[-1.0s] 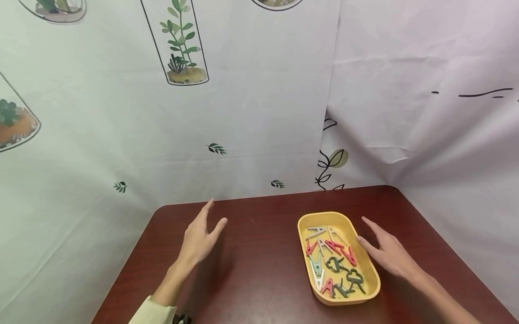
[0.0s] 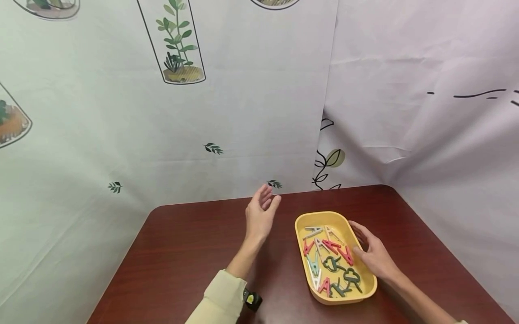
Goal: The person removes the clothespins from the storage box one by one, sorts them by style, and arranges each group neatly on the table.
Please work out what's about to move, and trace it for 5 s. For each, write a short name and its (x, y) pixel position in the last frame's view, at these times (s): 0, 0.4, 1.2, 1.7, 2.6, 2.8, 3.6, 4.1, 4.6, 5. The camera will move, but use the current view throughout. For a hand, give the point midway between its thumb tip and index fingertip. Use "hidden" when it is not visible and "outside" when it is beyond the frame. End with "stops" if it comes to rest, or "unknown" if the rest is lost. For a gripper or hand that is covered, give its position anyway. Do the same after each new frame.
pale yellow clothespin: (330, 234) (330, 234) (330, 234) (330, 234) hidden hidden (338, 234) (340, 231) (341, 228) (340, 226)
left hand: (271, 191) (296, 198) (321, 217) (327, 222) (329, 231) (331, 234) (332, 235) (334, 231) (337, 227) (336, 224)

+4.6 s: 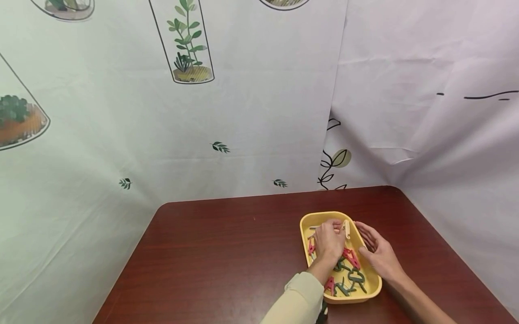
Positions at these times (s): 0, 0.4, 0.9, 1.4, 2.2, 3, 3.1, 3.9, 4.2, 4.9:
pale yellow clothespin: (346, 229) (345, 226) (343, 227) (344, 229) (342, 223) (325, 214) (319, 213) (269, 221) (259, 228) (253, 235)
left hand: (342, 227) (341, 225) (340, 223) (340, 225) (338, 222) (320, 212) (313, 211) (263, 219) (254, 226) (248, 234)

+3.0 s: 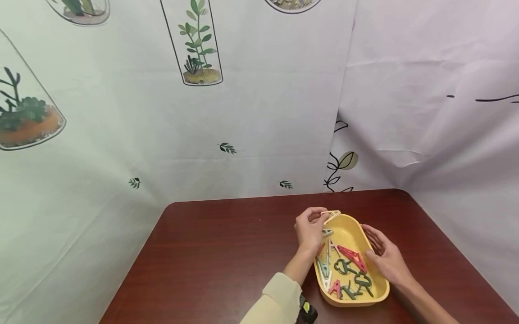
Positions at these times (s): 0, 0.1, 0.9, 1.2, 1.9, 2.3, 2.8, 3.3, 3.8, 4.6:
pale yellow clothespin: (332, 215) (325, 214) (275, 222) (265, 228) (260, 235) stops
left hand: (326, 214) (320, 212) (269, 219) (260, 227) (254, 235) (254, 236) (252, 235) (248, 232) (244, 217) (258, 202)

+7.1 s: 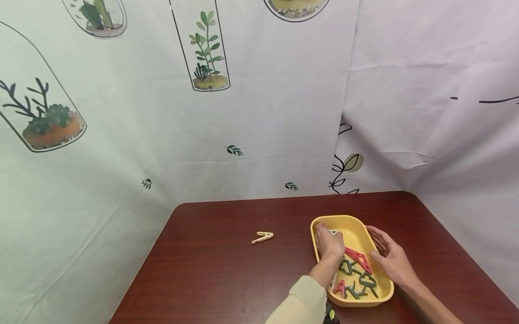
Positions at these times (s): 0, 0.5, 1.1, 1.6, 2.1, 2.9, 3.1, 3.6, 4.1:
light blue-gray clothespin: (333, 232) (336, 233) (340, 235) (341, 238) (342, 238) (346, 233) (347, 232) (350, 230) (352, 224)
left hand: (331, 230) (331, 236) (332, 232) (332, 239) (333, 241) (338, 234) (338, 232) (341, 229) (341, 223)

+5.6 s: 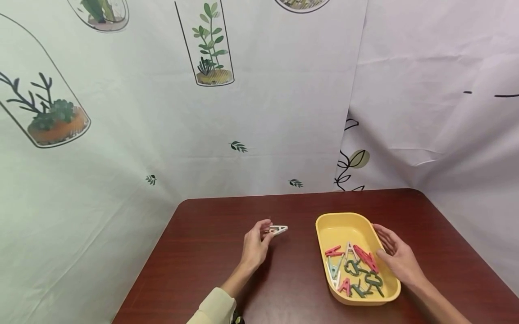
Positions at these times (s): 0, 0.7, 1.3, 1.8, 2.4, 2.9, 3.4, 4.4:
light blue-gray clothespin: (279, 229) (271, 244) stops
left hand: (268, 230) (262, 245) (260, 249) (261, 249) (259, 237) (274, 212) (307, 207) (350, 231)

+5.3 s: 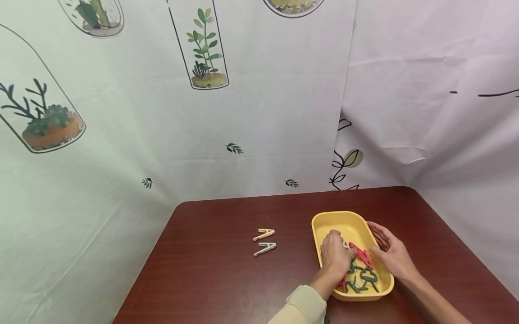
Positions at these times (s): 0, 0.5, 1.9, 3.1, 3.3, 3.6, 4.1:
white clothespin: (345, 245) (349, 246) (352, 247) (351, 237) (351, 235) (354, 234) (353, 230)
left hand: (349, 246) (351, 251) (348, 242) (356, 237) (355, 235) (355, 234) (353, 228)

